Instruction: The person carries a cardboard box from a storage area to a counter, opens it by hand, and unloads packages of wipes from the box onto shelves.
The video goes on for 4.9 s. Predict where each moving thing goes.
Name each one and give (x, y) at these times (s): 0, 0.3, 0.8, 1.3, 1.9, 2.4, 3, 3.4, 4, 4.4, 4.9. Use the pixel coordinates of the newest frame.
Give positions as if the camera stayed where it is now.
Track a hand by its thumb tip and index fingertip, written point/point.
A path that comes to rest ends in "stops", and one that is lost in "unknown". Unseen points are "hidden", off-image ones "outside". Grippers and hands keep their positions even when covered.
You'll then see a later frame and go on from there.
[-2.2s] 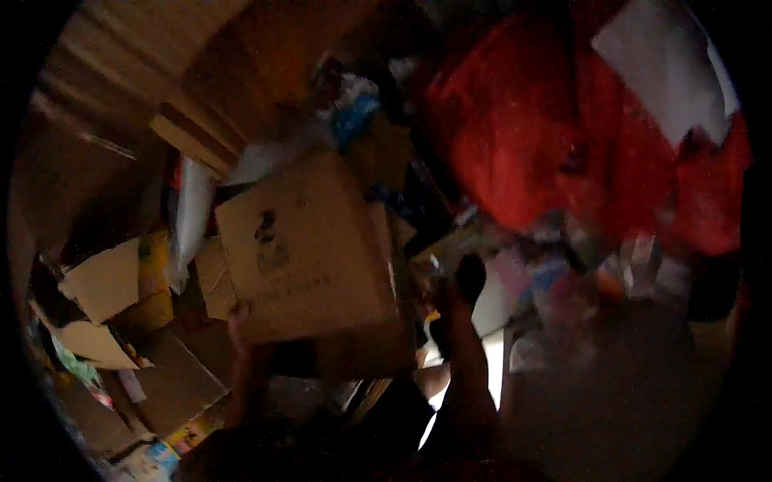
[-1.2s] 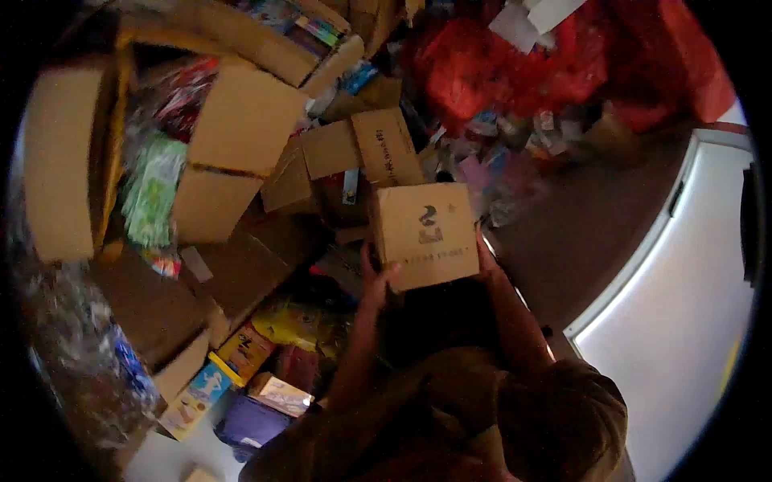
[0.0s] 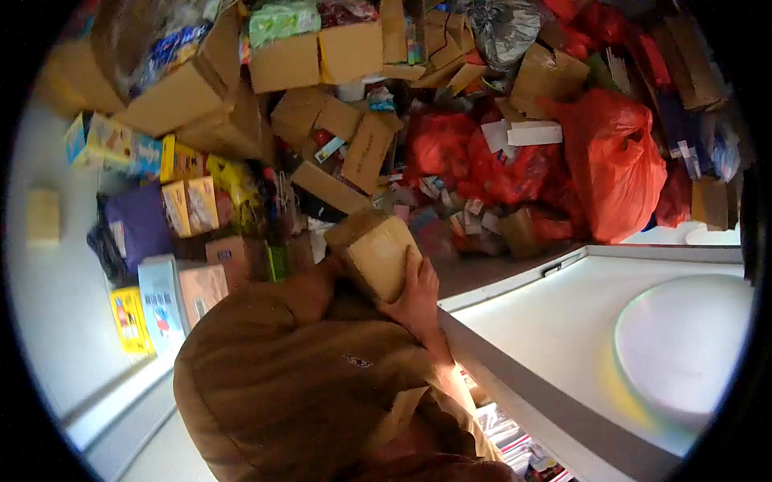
small brown cardboard box with logo: (376, 253) (354, 285) (344, 325) (336, 349) (340, 326) (361, 362) (426, 405) (483, 364) (510, 357) (513, 373) (511, 382)
frosted glass door with metal frame: (163, 448) (163, 448) (163, 448) (163, 448) (163, 448) (163, 448) (163, 448) outside outside (205, 475) (262, 436)
right hand: (380, 300)/(414, 249) (367, 322)/(388, 274) (366, 356)/(372, 313) (350, 378)/(347, 327) (339, 359)/(331, 305) (369, 385)/(337, 352) (447, 409)/(416, 396) (489, 376)/(482, 350) (507, 361)/(526, 344) (498, 367)/(519, 353) (503, 387)/(523, 384)

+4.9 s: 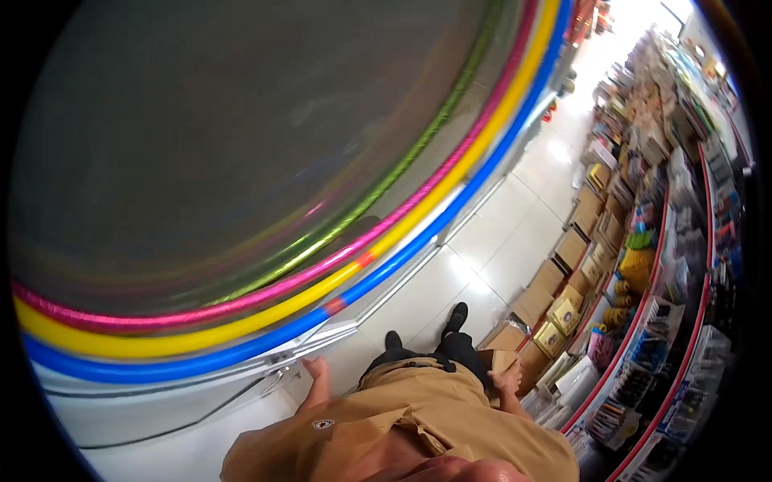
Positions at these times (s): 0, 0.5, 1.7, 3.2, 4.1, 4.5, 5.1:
small brown cardboard box with logo: (501, 365) (546, 324) (630, 198) (619, 79) (616, 55) (612, 24) (613, 19)
frosted glass door with metal frame: (157, 410) (218, 383) hidden hidden hidden hidden hidden
left hand: (321, 352)/(299, 353) (358, 324)/(343, 328) (554, 138)/(548, 142) (577, 65)/(576, 69) (583, 27)/(583, 28) (602, 17)/(600, 22) (608, 9)/(607, 15)
right hand: (488, 376)/(522, 359) (542, 333)/(566, 318) (629, 192)/(642, 196) (620, 75)/(628, 77) (616, 50)/(621, 54) (617, 21)/(620, 25) (619, 19)/(617, 21)

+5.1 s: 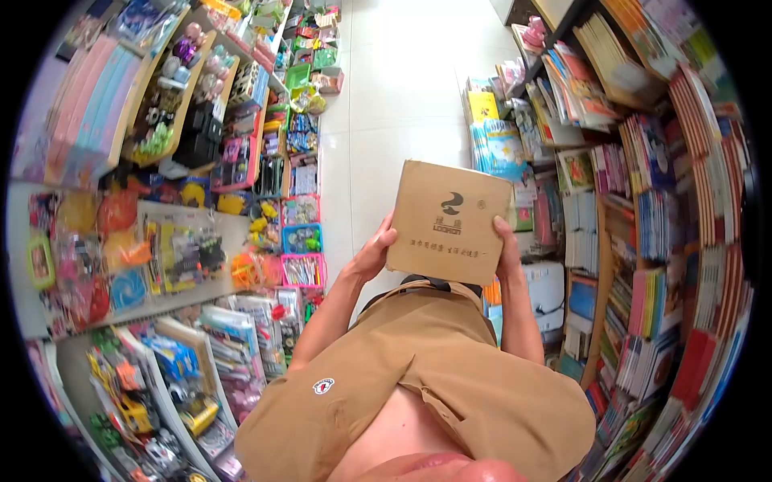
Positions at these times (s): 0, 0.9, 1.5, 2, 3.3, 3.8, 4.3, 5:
small brown cardboard box with logo: (449, 223) outside outside outside outside stops
left hand: (391, 230)/(401, 210) outside outside outside outside outside outside outside
right hand: (496, 221)/(479, 207) outside outside outside outside outside outside outside

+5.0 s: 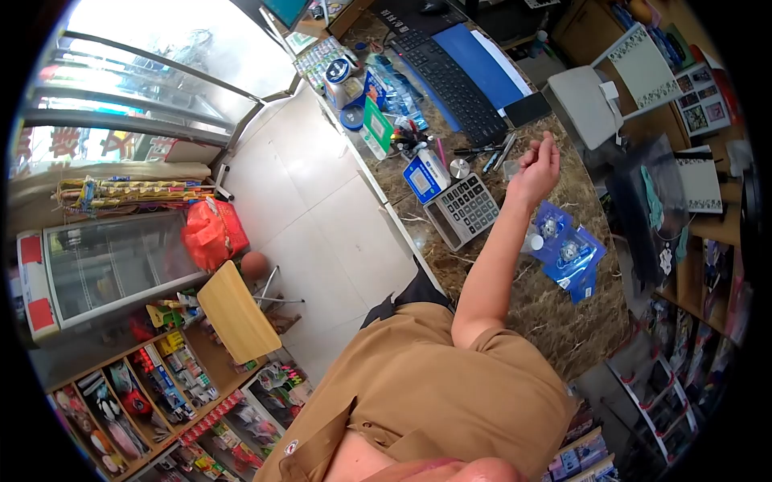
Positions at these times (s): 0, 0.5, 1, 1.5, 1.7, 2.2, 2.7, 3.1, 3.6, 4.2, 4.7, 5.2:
small brown cardboard box with logo: (542, 397) (542, 397) (542, 397) (542, 397) (542, 397) (542, 397) (542, 397) (547, 398) (542, 395) (543, 395) (540, 384) (545, 381)
slim silver utility knife: (504, 151) (504, 151) (502, 154) (548, 150) (649, 189) (559, 481) outside (567, 446) (578, 425) (565, 443) (571, 446) (568, 409)
left hand: (343, 354)/(341, 353) (334, 344)/(332, 341) (330, 350)/(329, 346) (341, 351)/(342, 348) (339, 351)/(341, 348) (349, 368)/(350, 363) (474, 441)/(481, 436) (543, 441)/(576, 430) (548, 439)/(578, 423) (549, 438)/(577, 422) (558, 424)/(543, 399) (549, 415)/(526, 394)
right hand: (548, 139)/(542, 131) (615, 144)/(609, 134) (505, 136)/(513, 143) (567, 137)/(567, 148) (645, 192)/(639, 200) (550, 473)/(547, 467) outside (566, 441)/(565, 435) (577, 417)/(576, 413) (568, 433)/(566, 431) (576, 434)/(573, 432) (571, 402)/(567, 402)

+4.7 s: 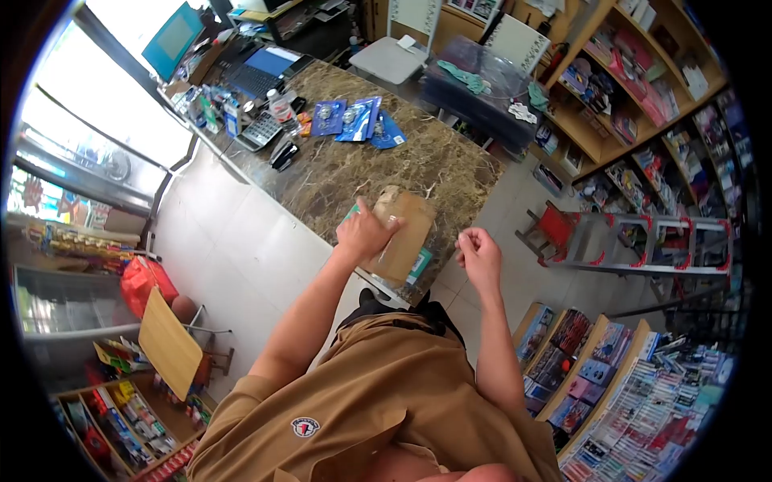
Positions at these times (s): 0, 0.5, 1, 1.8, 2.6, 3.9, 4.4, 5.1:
small brown cardboard box with logo: (397, 234) (418, 237) (417, 233) (417, 232) (419, 231) (400, 239) (401, 245) (406, 233)
slim silver utility knife: (462, 247) (411, 200) (425, 284) (399, 315) hidden (409, 162) stops
left hand: (405, 223)/(359, 202) (395, 229)/(368, 237) (385, 227)/(369, 238) (389, 238)/(381, 241) (399, 252)/(374, 241) (411, 274)/(397, 263) (419, 300)/(405, 296) (412, 297)/(396, 287)
right hand: (462, 235)/(460, 239) (407, 196)/(407, 203) (409, 259)/(408, 264) (412, 283)/(409, 288) (434, 255)/(449, 245) (460, 174)/(458, 172) (418, 213)/(412, 195) (421, 176)/(418, 165)

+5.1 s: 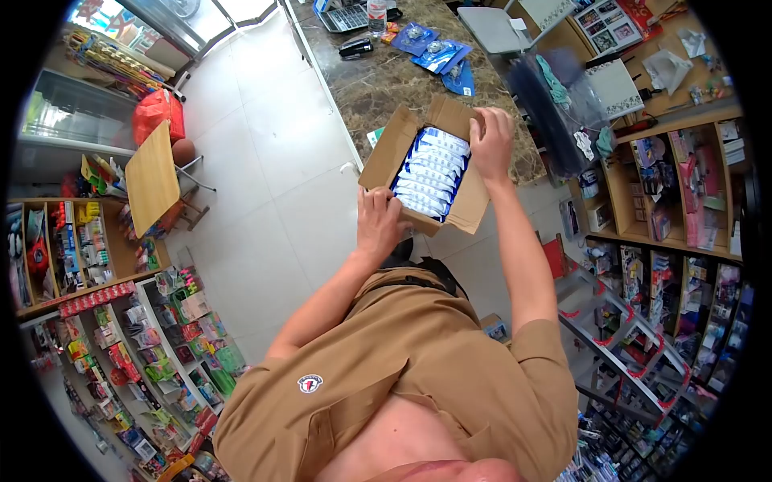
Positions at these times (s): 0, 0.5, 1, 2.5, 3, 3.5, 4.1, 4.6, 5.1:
right hand: (478, 121)/(482, 110) (452, 158)/(462, 143) (447, 154)/(459, 136) (438, 176)/(453, 140) (438, 176)/(457, 141) (445, 154)/(455, 133) (439, 154)/(456, 144) (418, 192)/(439, 134) (433, 160)/(446, 139)

